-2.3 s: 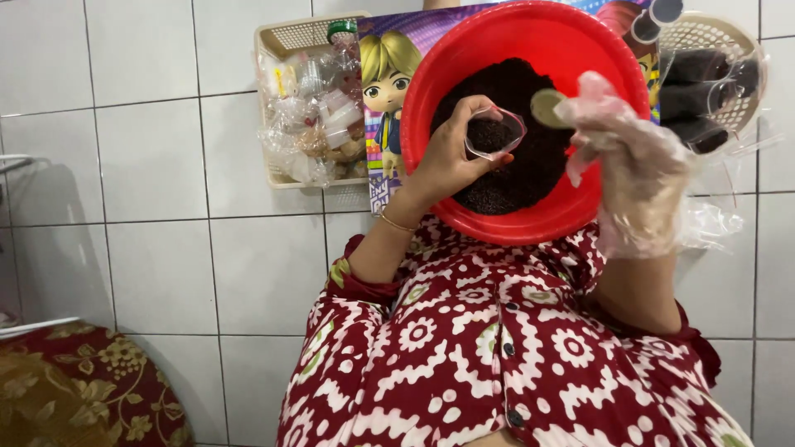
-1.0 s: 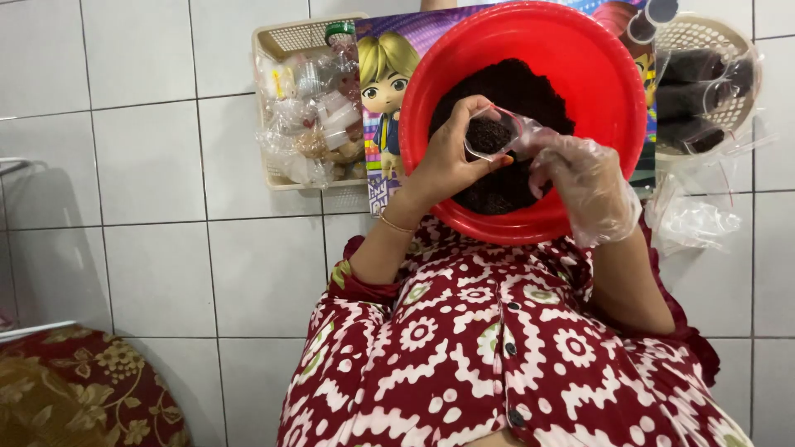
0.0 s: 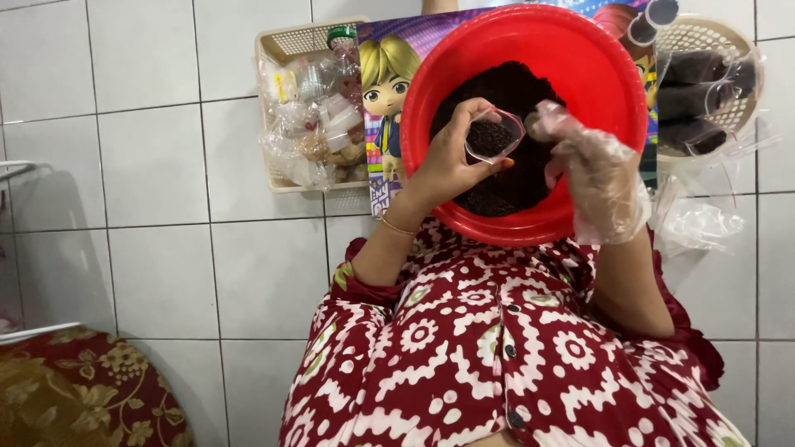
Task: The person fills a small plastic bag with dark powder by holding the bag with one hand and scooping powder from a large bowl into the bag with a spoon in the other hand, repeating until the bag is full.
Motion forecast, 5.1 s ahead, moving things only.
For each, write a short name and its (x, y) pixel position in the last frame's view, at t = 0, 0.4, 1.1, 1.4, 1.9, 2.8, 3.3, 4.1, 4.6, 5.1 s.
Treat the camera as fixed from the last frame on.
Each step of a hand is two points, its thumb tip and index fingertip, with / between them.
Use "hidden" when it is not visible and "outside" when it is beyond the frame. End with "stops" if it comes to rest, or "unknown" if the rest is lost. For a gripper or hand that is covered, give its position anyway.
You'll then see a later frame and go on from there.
pale green plastic spoon: (542, 127) (558, 153) (545, 136) (528, 177) (571, 137) (545, 155) (566, 111) (555, 149) (569, 111) (535, 165)
left hand: (511, 169)/(490, 109) (509, 170)/(489, 110) (511, 170)/(489, 109) (509, 167)/(491, 109) (511, 172)/(490, 109) (512, 169)/(491, 104) (511, 169)/(492, 105) (512, 170)/(491, 106) (511, 174)/(493, 109) (506, 171)/(491, 134)
right hand: (563, 155)/(545, 123) (610, 135)/(601, 133) (567, 147)/(575, 133) (556, 168)/(541, 153) (649, 170)/(647, 143) (588, 160)/(574, 140) (610, 153)/(617, 125) (608, 153)/(597, 130) (607, 108)/(609, 87) (567, 154)/(564, 139)

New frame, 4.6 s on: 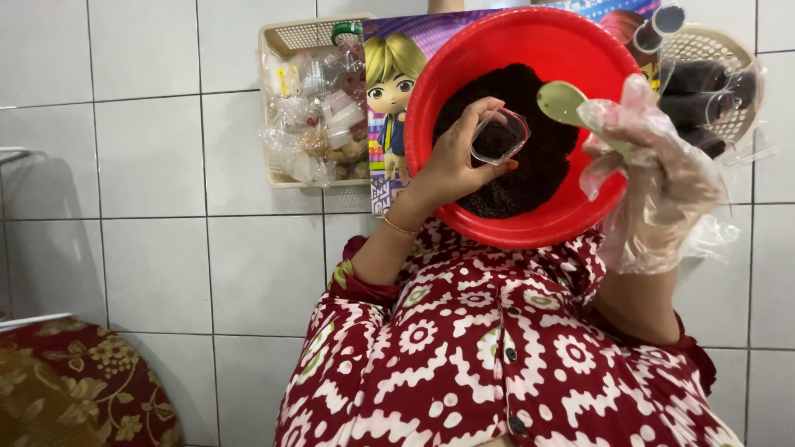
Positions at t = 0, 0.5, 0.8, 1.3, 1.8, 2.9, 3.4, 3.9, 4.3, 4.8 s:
small clear zip bag: (498, 137) (499, 137) (497, 131) (498, 133) (524, 113) (535, 96) (540, 111) (536, 122) (517, 133) (525, 129)
pale green plastic spoon: (574, 110) (540, 164) (594, 139) (562, 130) (567, 144) (551, 154) (549, 157) (535, 168) (520, 183) (527, 176)
left hand: (515, 172)/(499, 106) (511, 168)/(497, 131) (494, 178)/(485, 160) (493, 146)/(477, 116) (505, 95)/(508, 95) (516, 76)/(510, 94) (521, 90)/(516, 109) (521, 109)/(536, 82) (488, 241)/(493, 228) (478, 278)/(490, 266)
right hand: (613, 109)/(615, 88) (573, 153)/(570, 138) (668, 131)/(667, 121) (591, 160)/(593, 129) (597, 162)/(593, 142) (594, 181)/(585, 151) (582, 168)/(581, 153) (569, 168)/(569, 159) (556, 183)/(535, 162) (568, 158)/(551, 139)

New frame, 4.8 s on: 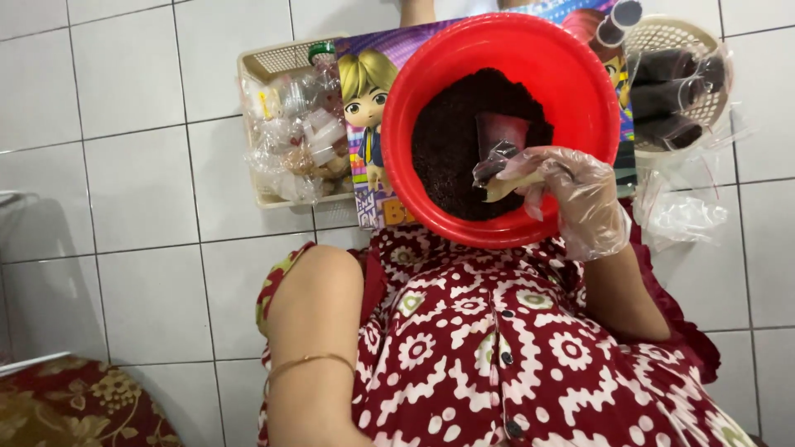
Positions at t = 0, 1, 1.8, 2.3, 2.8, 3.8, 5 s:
small clear zip bag: (501, 139) (502, 145) (474, 142) (468, 126) (472, 124) (465, 111) (470, 113)
pale green plastic spoon: (507, 185) (531, 178) (524, 136) hidden hidden hidden (523, 136)
left hand: (462, 293)/(473, 280) (477, 138)/(479, 130) (453, 140)/(474, 117) (447, 126)/(462, 98) (476, 160)/(473, 91) (475, 150)/(461, 92) (478, 152)/(464, 85)
right hand: (544, 165)/(526, 147) (583, 162)/(566, 154) (601, 137)/(593, 138) (515, 139)/(495, 115) (505, 147)/(499, 139) (501, 177)/(484, 168) (554, 147)/(544, 143)

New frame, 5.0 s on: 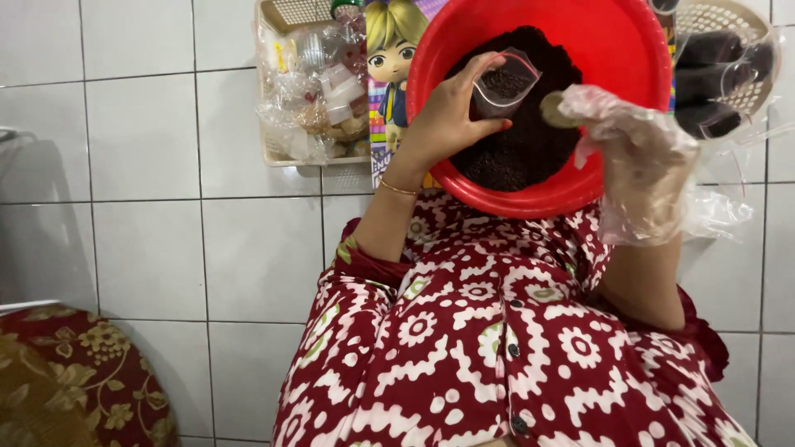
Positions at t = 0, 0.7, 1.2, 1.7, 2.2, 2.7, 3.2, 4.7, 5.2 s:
pale green plastic spoon: (564, 110) (534, 151) (597, 117) (558, 124) (545, 159) (555, 54) (543, 153) (583, 108) (569, 135)
right hand: (596, 126)/(588, 119) (558, 145)/(561, 129) (669, 104)/(661, 109) (583, 137)/(597, 121) (602, 139)/(587, 146) (599, 114)/(627, 94) (566, 152)/(562, 134) (606, 115)/(608, 104) (608, 124)/(612, 113)

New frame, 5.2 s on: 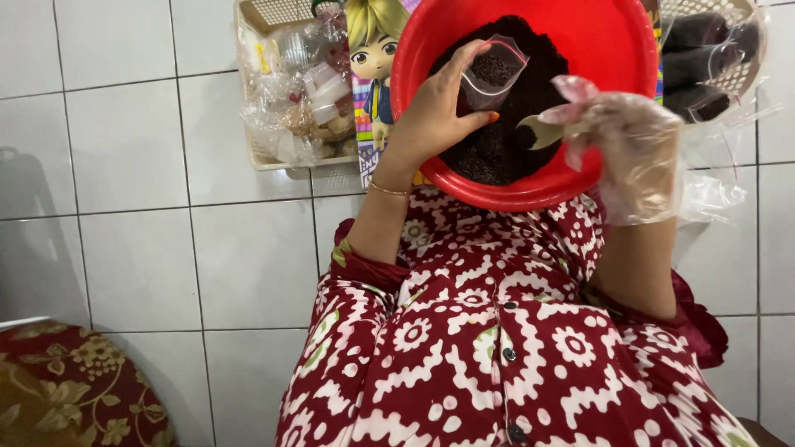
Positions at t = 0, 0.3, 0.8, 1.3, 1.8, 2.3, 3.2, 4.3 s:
pale green plastic spoon: (554, 129) (592, 85) (575, 116) (568, 130) (560, 145) (603, 85) (547, 100) (559, 52)
right hand: (593, 117)/(595, 105) (677, 80)/(669, 72) (589, 90)/(579, 102) (592, 89)/(584, 96) (590, 125)/(590, 121) (692, 74)/(675, 84) (575, 120)/(563, 106) (622, 82)/(622, 73)

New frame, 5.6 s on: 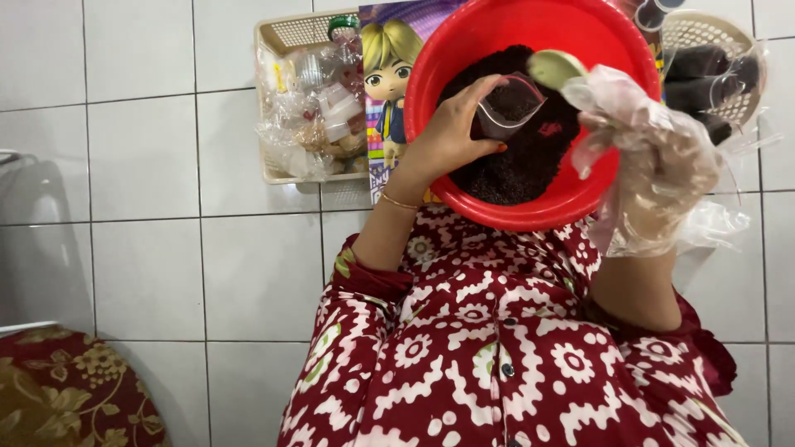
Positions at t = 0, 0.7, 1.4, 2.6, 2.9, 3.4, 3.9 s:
small clear zip bag: (509, 106) (508, 100) (504, 93) stops
pale green plastic spoon: (569, 78) (559, 114) (552, 141) (520, 163) (522, 167) (527, 169) (533, 171)
left hand: (500, 151)/(505, 80) (501, 144)/(506, 76) (500, 138)/(498, 71) stops
right hand: (611, 163)/(636, 127) (542, 187)/(511, 173) (587, 130)/(593, 114) (542, 139)/(539, 114) (524, 149)/(520, 132) (500, 179)/(491, 178) (579, 141)/(570, 138)

